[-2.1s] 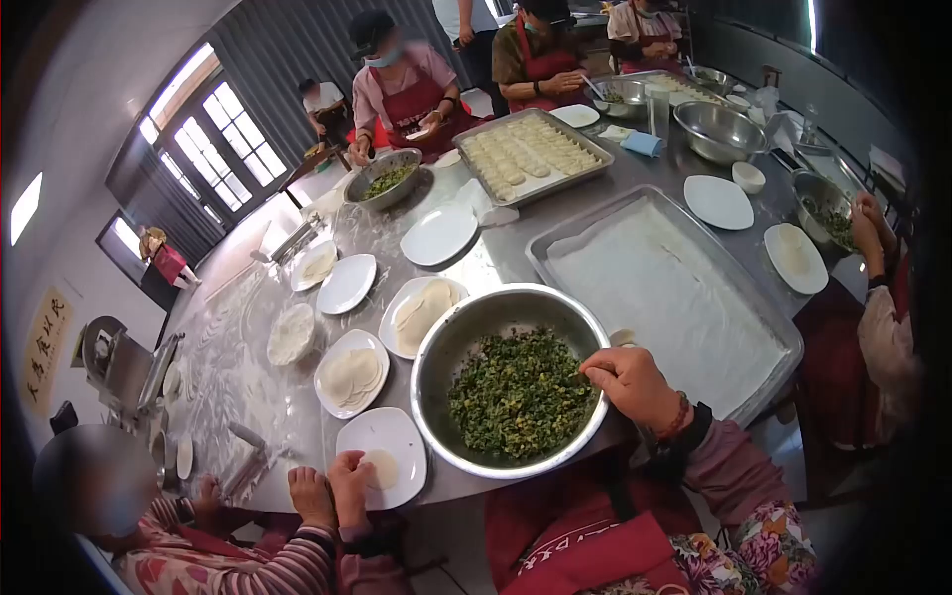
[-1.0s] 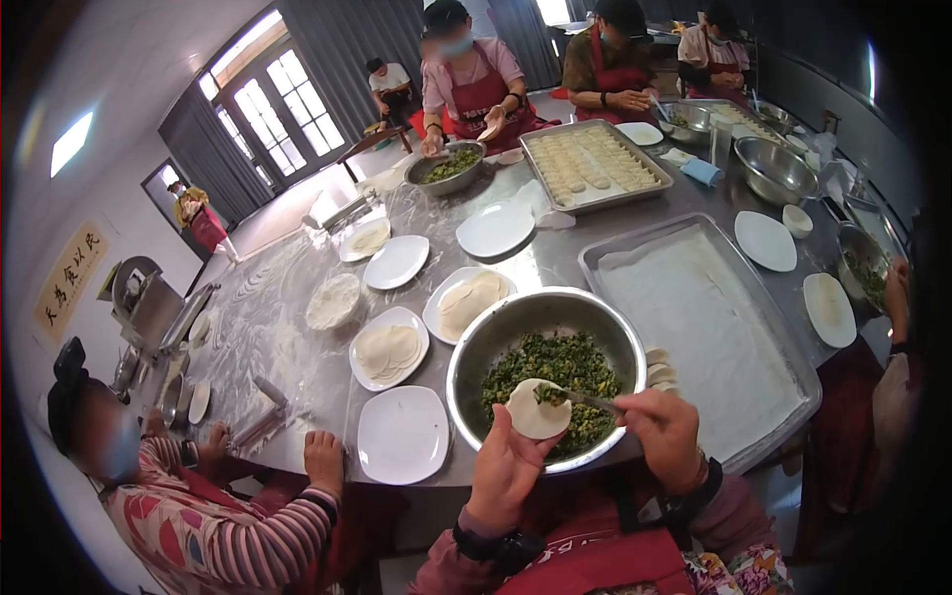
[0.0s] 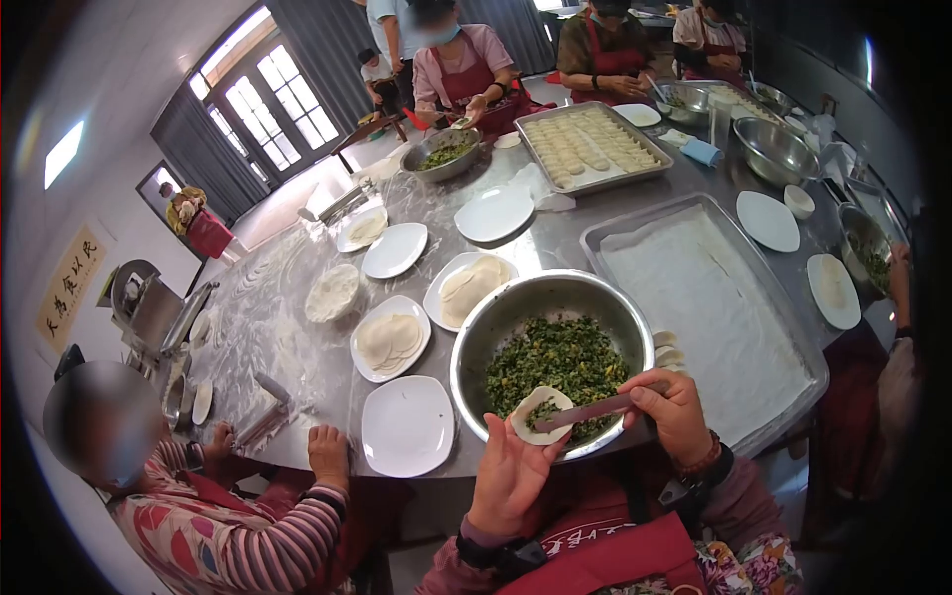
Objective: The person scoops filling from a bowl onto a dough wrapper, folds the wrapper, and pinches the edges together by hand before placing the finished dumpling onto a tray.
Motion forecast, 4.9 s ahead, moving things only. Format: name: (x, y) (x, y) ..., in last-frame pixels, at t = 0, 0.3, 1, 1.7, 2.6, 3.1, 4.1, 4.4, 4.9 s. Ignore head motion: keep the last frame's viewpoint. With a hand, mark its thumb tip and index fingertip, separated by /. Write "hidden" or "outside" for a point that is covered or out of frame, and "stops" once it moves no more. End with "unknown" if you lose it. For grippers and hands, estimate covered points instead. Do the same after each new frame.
round dough wrapper / dumpling: (549, 414) (550, 418) (504, 433) (538, 416) (479, 428) (491, 430) (529, 427) (529, 429) (549, 439)
flat metal filling spatula: (586, 411) (591, 407) (619, 372) (613, 385) (621, 402) (608, 398) (563, 436) (564, 435) (610, 429)
right hand: (635, 391)/(624, 392) (636, 385)/(625, 385) (634, 380)/(628, 371) (663, 366)/(648, 371) (660, 383)/(650, 383) (643, 380)/(633, 382) (610, 467)/(598, 459) (617, 463)/(607, 453) (666, 403)/(650, 405)

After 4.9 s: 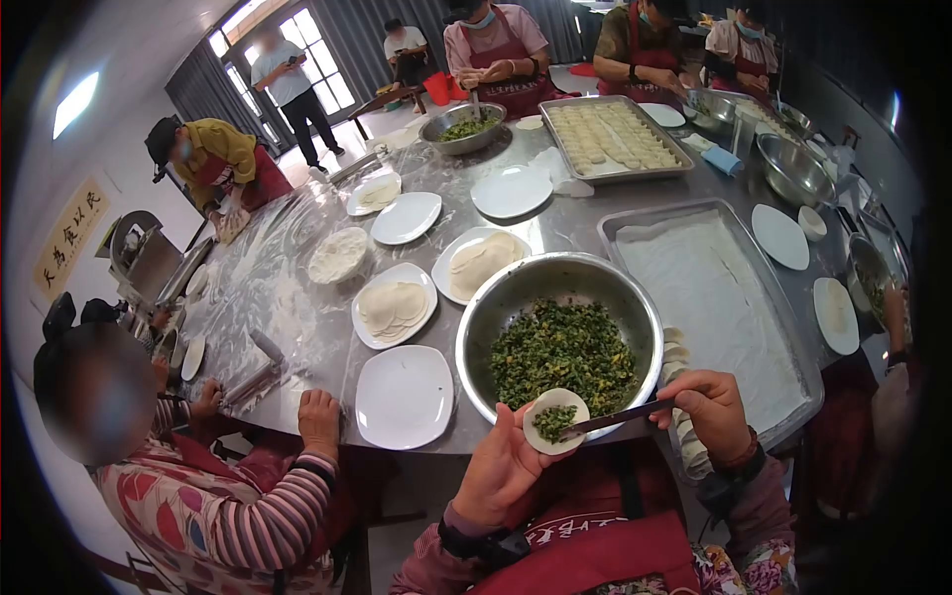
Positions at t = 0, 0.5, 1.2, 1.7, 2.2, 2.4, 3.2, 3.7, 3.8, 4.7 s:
round dough wrapper / dumpling: (556, 421) (564, 426) (513, 425) (568, 448) (567, 453) (572, 443) (559, 443) stops
flat metal filling spatula: (622, 415) (619, 412) (624, 405) (633, 403) (642, 401) stops
left hand: (496, 403)/(559, 397) (514, 407)/(570, 402) (452, 419)/(507, 400) (534, 430)/(572, 413) (580, 467)/(581, 426) (573, 460)/(573, 419) (564, 462)/(560, 418) (563, 456)/(563, 422) (563, 457)/(566, 426) (564, 454)/(561, 414)
right hand: (678, 395)/(662, 396) (677, 382)/(663, 385) (647, 400)/(645, 396) (589, 472)/(588, 468) (574, 451)/(578, 442) (595, 435)/(598, 423) (582, 449)/(589, 437) stops

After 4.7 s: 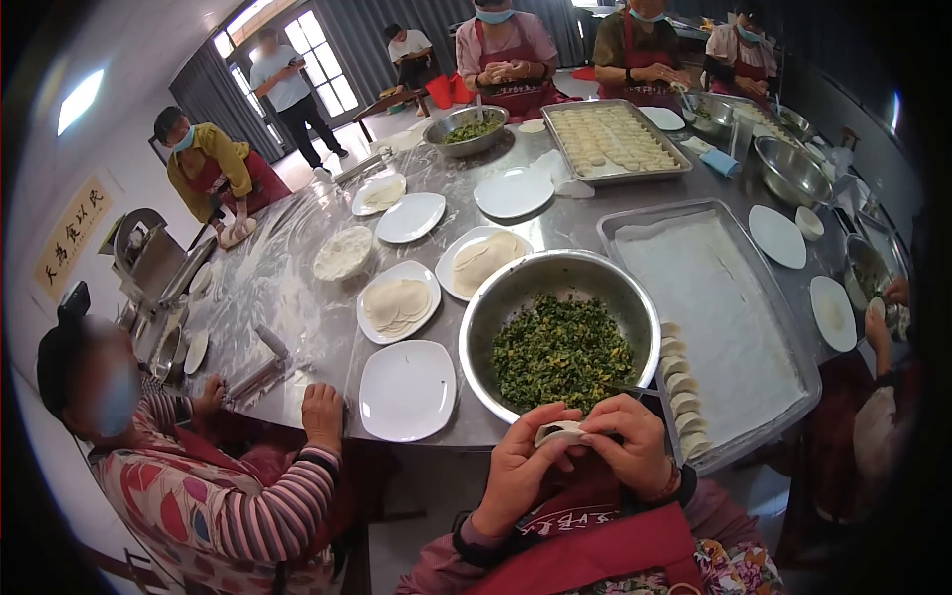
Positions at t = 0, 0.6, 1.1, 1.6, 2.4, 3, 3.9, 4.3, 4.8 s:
round dough wrapper / dumpling: (561, 434) (563, 442) (572, 437) (572, 435) (576, 440) (576, 440) (574, 449) (577, 466) (595, 454)
left hand: (564, 439)/(562, 401) (574, 447)/(569, 409) (572, 448)/(576, 419) (569, 441)/(569, 406) (567, 444)/(574, 416) (564, 440)/(570, 412) (571, 451)/(571, 413) (573, 456)/(566, 415) (587, 449)/(586, 426)
right hand: (584, 436)/(587, 425) (582, 444)/(586, 432) (581, 442)/(589, 431) (583, 437)/(592, 425) (582, 440)/(590, 428) (579, 442)/(587, 431) (578, 445)/(582, 430) (568, 464)/(554, 445) (588, 455)/(578, 441)

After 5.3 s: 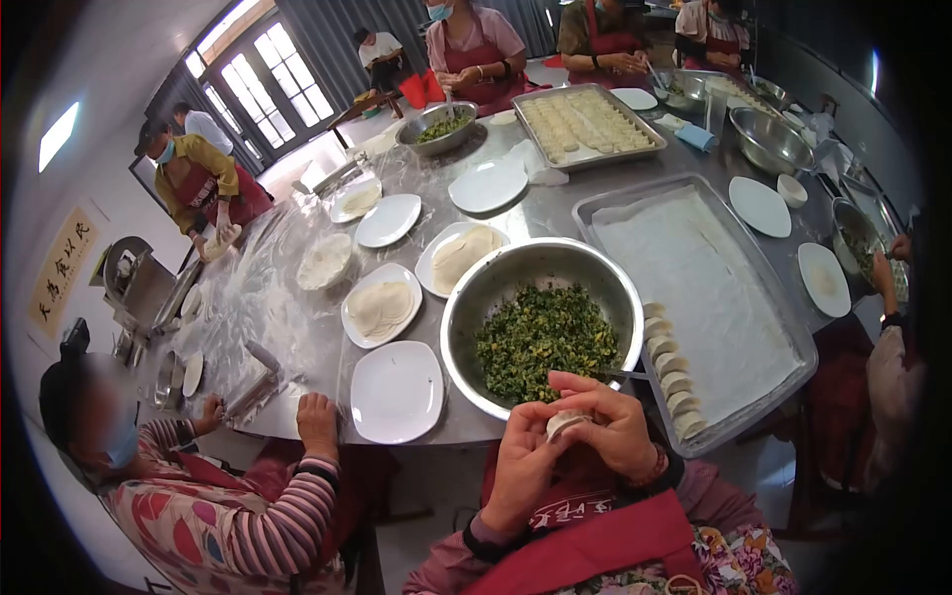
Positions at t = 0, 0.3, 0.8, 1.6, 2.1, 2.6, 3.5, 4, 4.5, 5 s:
round dough wrapper / dumpling: (567, 425) (561, 429) (593, 417) (581, 424) (575, 428) (576, 427) (577, 426) (599, 424) (612, 419) (678, 260)
left hand: (567, 436)/(553, 410) (565, 440)/(552, 401) (541, 427)/(556, 397) (534, 417)/(567, 394) (533, 408)/(583, 398) (541, 411)/(587, 409) (525, 405)/(585, 401) (520, 410)/(582, 395) (541, 407)/(582, 377) (474, 402)/(503, 376)
right hand: (565, 421)/(559, 412) (564, 429)/(555, 407) (571, 421)/(564, 389) (571, 426)/(563, 405) (569, 431)/(560, 425) (565, 456)/(559, 446) (577, 430)/(567, 421) (585, 425)/(577, 402) (593, 437)/(587, 400) (660, 278)/(657, 271)

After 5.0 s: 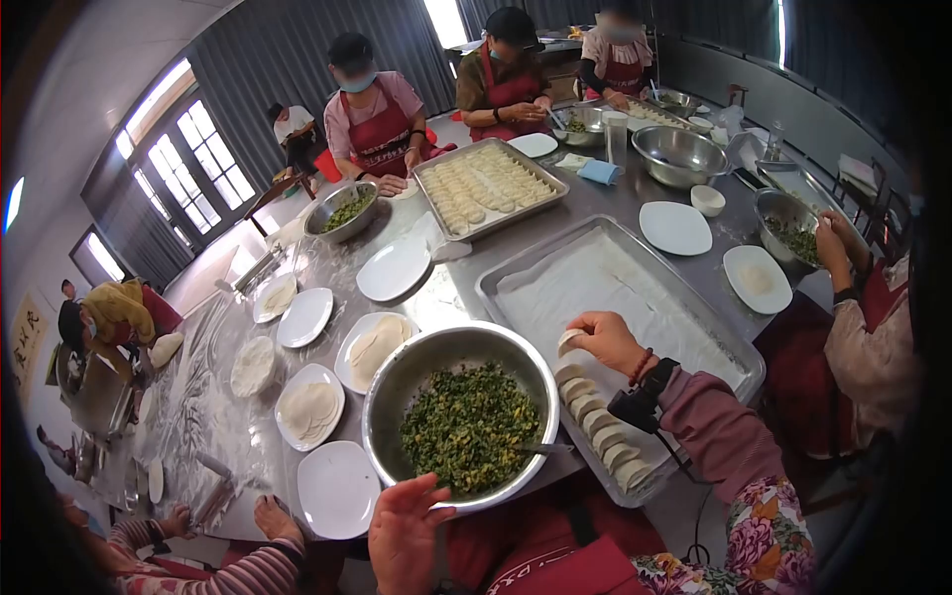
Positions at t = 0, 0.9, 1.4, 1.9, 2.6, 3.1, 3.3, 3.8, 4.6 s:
round dough wrapper / dumpling: (570, 339) (574, 339) (565, 342) (533, 375) (533, 375) (533, 375) (533, 375) (533, 375) hidden
white rounded square plate: (338, 489) (338, 489) (338, 489) (338, 489) (338, 489) (319, 494) (316, 496) (311, 492) (317, 544)
left hand: (385, 513)/(412, 482) (381, 497)/(399, 477) (374, 500)/(391, 482) (313, 511)/(317, 500) (374, 533)/(393, 525) (332, 511)/(360, 494) (346, 511)/(375, 501) (311, 524)/(334, 515) (340, 578)/(353, 565)
right hand: (570, 341)/(566, 333) (562, 349)/(558, 346) (558, 351)/(554, 349) (560, 352)/(563, 350) (594, 416)/(594, 412) (602, 427)/(597, 424) (600, 433)/(600, 428) (542, 413)/(538, 407) (345, 450)/(335, 440)

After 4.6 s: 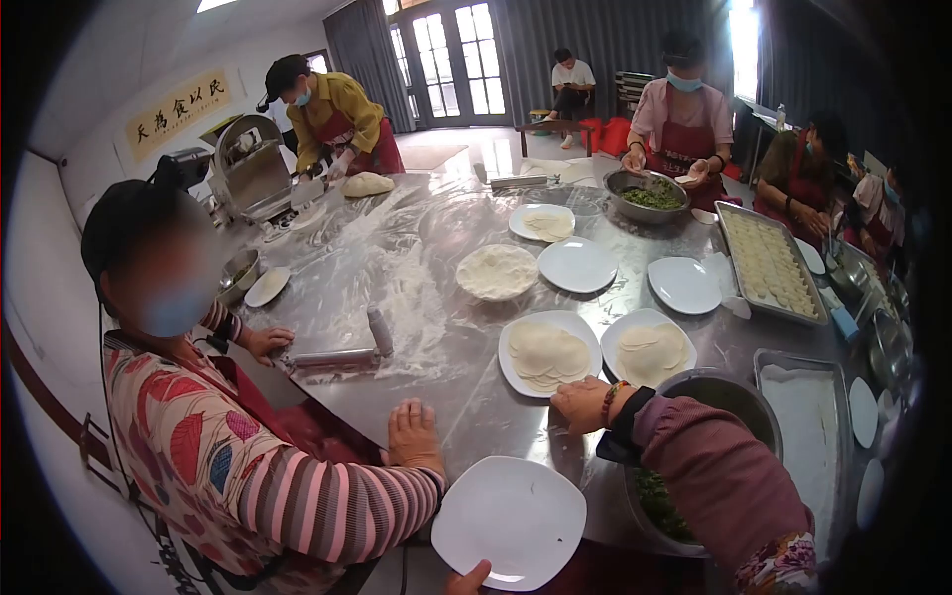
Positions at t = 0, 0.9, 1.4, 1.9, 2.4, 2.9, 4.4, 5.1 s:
white rounded square plate: (509, 522) (507, 529) (507, 527) (516, 496) (514, 457) (505, 376) (528, 340) (530, 340)
white plate with a stack of dough wrappers: (549, 354) (553, 378) (561, 393) (561, 391) (562, 407) (556, 454) stops
left hand: (487, 561)/(504, 551) (478, 577)/(491, 560) (473, 571)/(480, 552) (478, 540)/(490, 524) (465, 493)/(478, 483) (480, 388)/(500, 399) (537, 348)/(536, 325) (544, 355)/(551, 340)
right hand: (572, 427)/(562, 409) (570, 436)/(574, 435) (572, 449)/(575, 448) (574, 395)/(562, 358) (553, 402)/(553, 371) (624, 401)/(624, 365) (779, 552)/(794, 519) (768, 553)/(783, 521)

